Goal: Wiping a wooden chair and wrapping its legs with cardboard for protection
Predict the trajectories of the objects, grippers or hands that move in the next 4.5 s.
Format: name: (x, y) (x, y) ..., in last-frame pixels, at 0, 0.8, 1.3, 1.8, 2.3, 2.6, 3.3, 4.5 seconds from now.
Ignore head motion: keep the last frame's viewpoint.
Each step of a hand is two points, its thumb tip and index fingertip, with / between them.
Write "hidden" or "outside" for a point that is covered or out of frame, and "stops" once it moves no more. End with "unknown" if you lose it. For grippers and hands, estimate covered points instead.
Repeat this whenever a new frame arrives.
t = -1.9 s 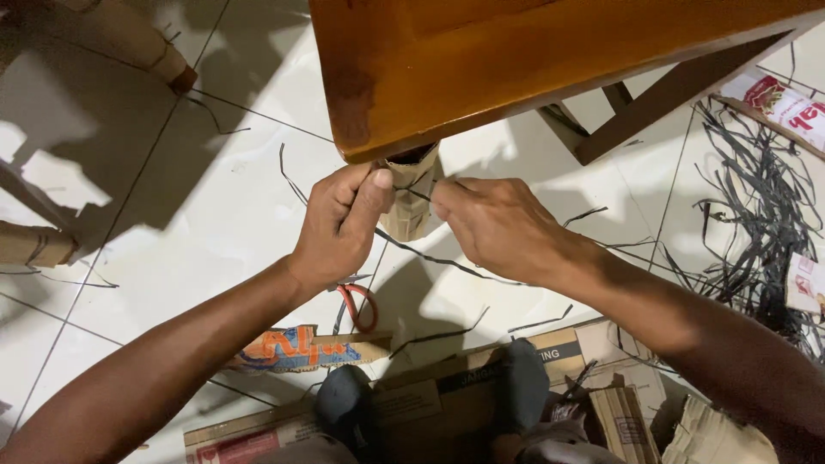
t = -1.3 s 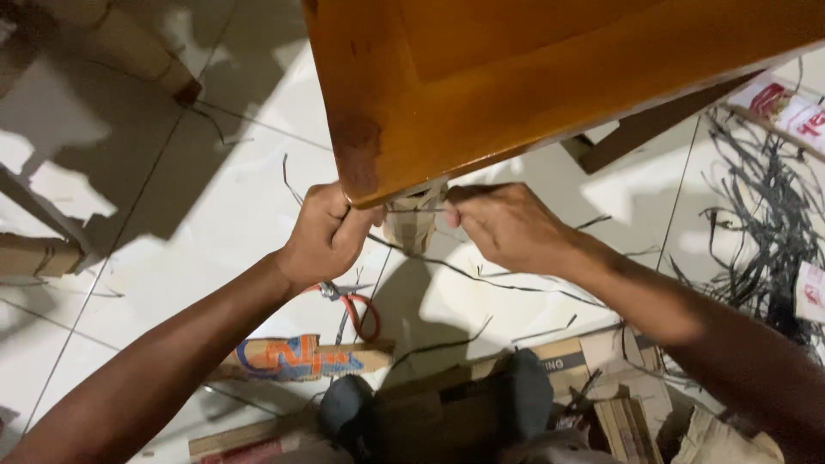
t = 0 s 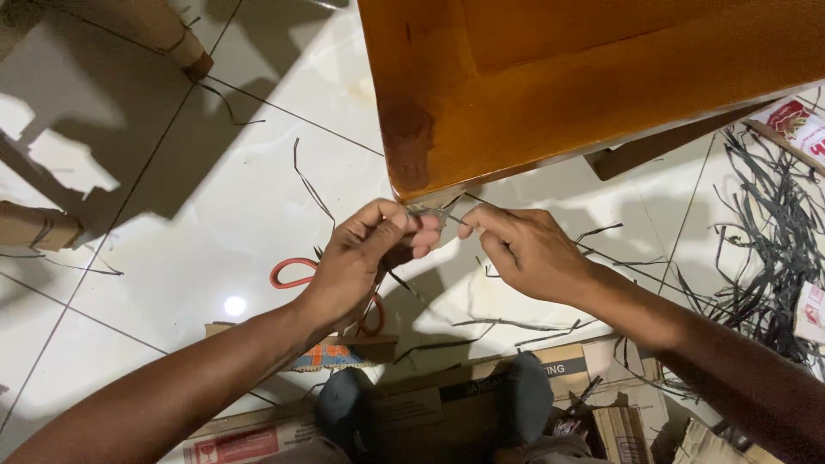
black plastic string: (436, 215) (433, 223) (444, 220) (436, 222) (436, 221) (431, 227) (434, 215) (419, 214)
left hand: (406, 213)/(417, 223) (424, 225)/(431, 229) (441, 235)/(445, 231) (437, 243)/(443, 235) (422, 246)/(440, 240) (418, 253)/(433, 251) (422, 225)/(426, 215) (420, 226)/(426, 228)
right hand: (486, 231)/(466, 236) (454, 238)/(448, 255) (457, 219)/(461, 217) (438, 233)/(440, 231) (446, 228)/(445, 224) (449, 223)/(433, 218) (448, 222)/(442, 224) (444, 216)/(437, 223)

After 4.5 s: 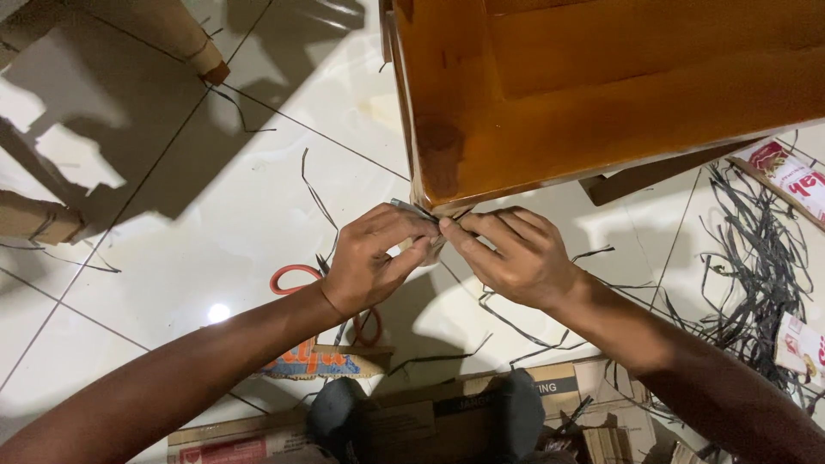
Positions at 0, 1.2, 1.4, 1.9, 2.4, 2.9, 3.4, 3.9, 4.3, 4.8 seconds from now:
black plastic string: (433, 220) (434, 222) (436, 225) (448, 227) (456, 224) (460, 223) (460, 225) (461, 244) (448, 226) (464, 239)
left hand: (433, 232)/(439, 234) (430, 232)/(432, 224) (428, 232)/(431, 224) (425, 231)/(428, 225) (425, 229)/(427, 226) (442, 230)/(430, 234) (441, 214)/(428, 229) (444, 244)/(435, 243) (449, 236)/(453, 250) (390, 236)/(388, 244)
right hand: (458, 223)/(450, 229) (449, 231)/(441, 228) (447, 233)/(440, 236) (491, 236)/(492, 238) (518, 233)/(513, 238) (474, 233)/(491, 239) (478, 240)/(519, 272) (480, 281)/(496, 305) (464, 261)/(446, 299) (379, 319)/(393, 319)

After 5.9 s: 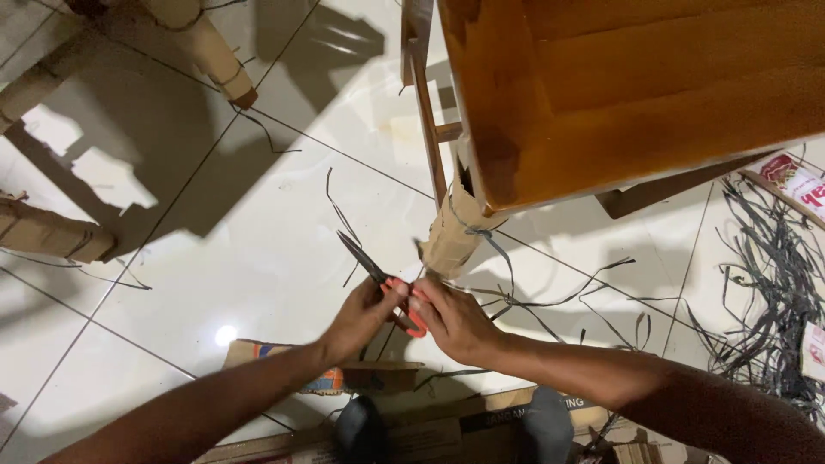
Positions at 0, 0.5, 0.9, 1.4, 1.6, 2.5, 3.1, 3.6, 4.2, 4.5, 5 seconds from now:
red-handled scissors: (389, 287) (467, 327) (555, 350) (587, 304) (569, 301) (523, 287) (521, 285) (515, 284) (507, 286) (516, 304) (522, 305)
black plastic string: (496, 247) (496, 247) (496, 247) (482, 242) (474, 247) (469, 254) (469, 254) (469, 254) (470, 306) (486, 327) (484, 324)
left hand: (418, 276)/(413, 279) (457, 320)/(463, 319) (542, 337)/(544, 318) (493, 244)/(498, 259) (470, 255)/(479, 273) (465, 264)/(465, 265) (466, 265)/(468, 268) (468, 264)/(467, 268) (472, 280)/(475, 284) (473, 325)/(473, 327) (483, 310)/(480, 310)
right hand: (417, 303)/(409, 297) (502, 332)/(475, 325) (528, 390)/(511, 332) (587, 329)/(573, 310) (568, 321)/(557, 308) (525, 306)/(519, 295) (524, 303)/(519, 295) (520, 301)/(515, 294) (510, 308)/(511, 295) (526, 319)/(522, 297) (516, 322)/(507, 301)

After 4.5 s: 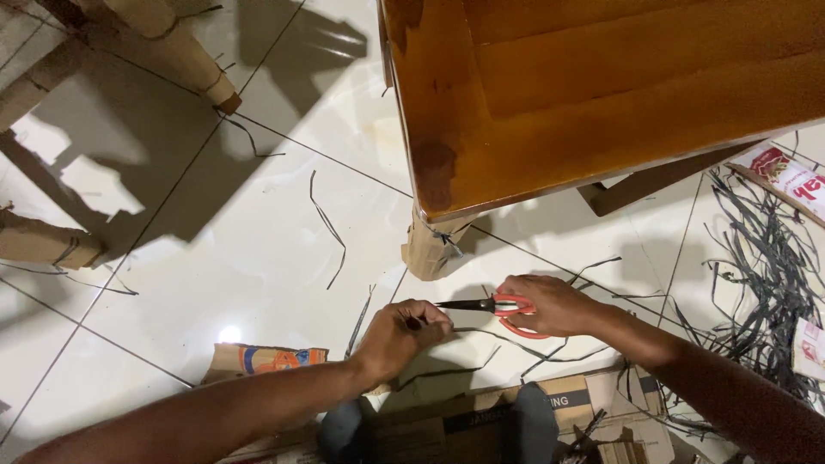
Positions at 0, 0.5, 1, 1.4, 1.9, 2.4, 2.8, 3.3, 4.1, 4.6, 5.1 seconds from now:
red-handled scissors: (500, 305) (507, 306) (520, 306) stops
black plastic string: (462, 330) (462, 327) (494, 246) (460, 269) (465, 266) (501, 269) (496, 281) (494, 292) (510, 298) (501, 274) (501, 269)
left hand: (448, 328)/(448, 331) (460, 313)/(457, 313) (442, 280)/(412, 251) (462, 255)/(425, 236) (457, 259)/(439, 251) (463, 258)/(437, 236) (465, 254)/(436, 227) (457, 255)/(413, 223) (455, 261)/(429, 237) (472, 236)/(419, 202) (468, 246)/(432, 215)
right hand: (507, 321)/(504, 298) (497, 324)/(489, 303) (490, 262)/(491, 267) (452, 265)/(446, 258) (462, 254)/(446, 245) (505, 254)/(493, 245) (485, 251)/(473, 242) (484, 258)/(474, 248) (500, 253)/(492, 251) (481, 241)/(484, 237) (479, 239)/(485, 237)

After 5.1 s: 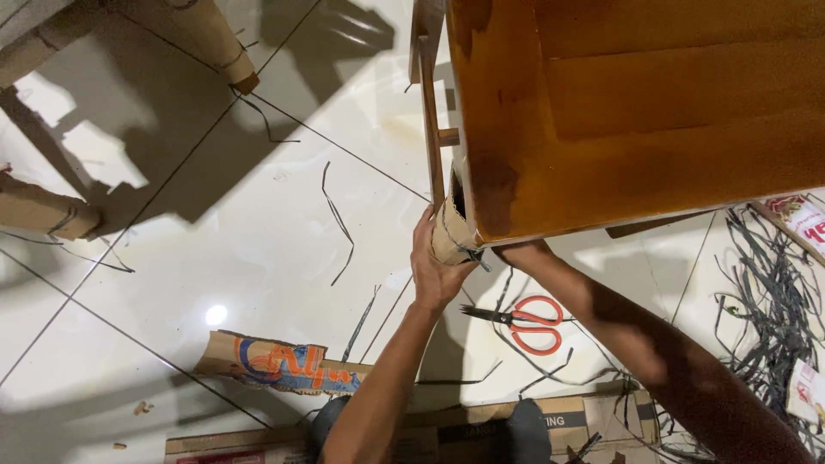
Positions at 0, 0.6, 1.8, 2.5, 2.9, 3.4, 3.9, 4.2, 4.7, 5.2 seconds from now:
black plastic string: (507, 281) (503, 282) (411, 232) (451, 276) (441, 288) (440, 305) (441, 302) (437, 302) (439, 292) (445, 291)
left hand: (481, 258)/(446, 222) (485, 263)/(433, 206) (380, 240)/(400, 234) (412, 269)/(430, 277) (420, 286)/(436, 288) (429, 301)/(447, 304) (431, 301)/(449, 310) (437, 304)/(452, 312) (432, 279)/(444, 295) (442, 290)/(443, 298)
right hand: (487, 248)/(493, 247) (507, 271)/(514, 271) (489, 250)/(502, 257) (470, 278)/(465, 286) (457, 305)/(449, 305) (453, 332)/(438, 319) (455, 287)/(453, 286) (431, 287)/(430, 292) (448, 303)/(445, 311) (456, 290)/(456, 288)

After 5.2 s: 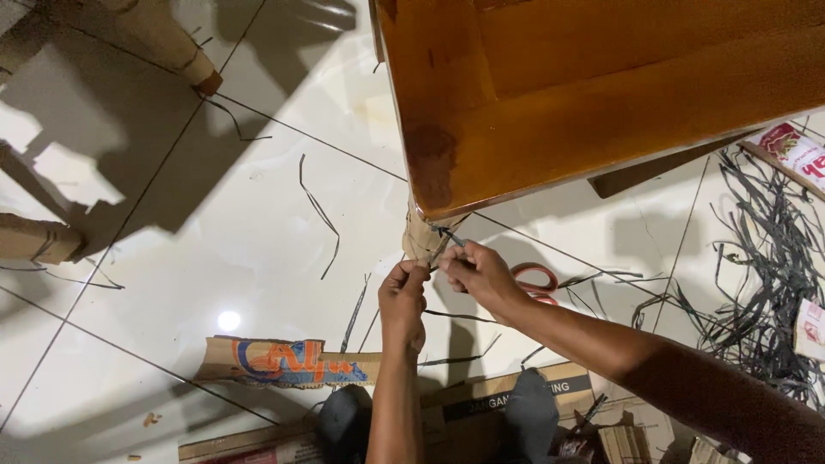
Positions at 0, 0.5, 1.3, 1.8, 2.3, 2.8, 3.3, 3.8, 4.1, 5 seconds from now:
black plastic string: (432, 267) (429, 260) (432, 269) (412, 263) (418, 253) (412, 254) (418, 263) (420, 256) (419, 264) (434, 258)
left hand: (428, 266)/(430, 274) (434, 265)/(430, 267) (424, 266)/(419, 266) (391, 245)/(389, 245) (383, 182)/(379, 182) (371, 178)/(372, 177) (356, 210)/(366, 226) (365, 166)/(376, 192) (359, 183)/(368, 208) (418, 249)/(417, 256)
right hand: (444, 265)/(444, 263) (437, 260)/(446, 248) (451, 254)/(454, 257) (449, 277)/(431, 260) (447, 266)/(440, 264) (449, 272)/(450, 272) (452, 254)/(464, 263) (456, 263)/(460, 272) (466, 254)/(467, 260) (458, 245)/(469, 249)

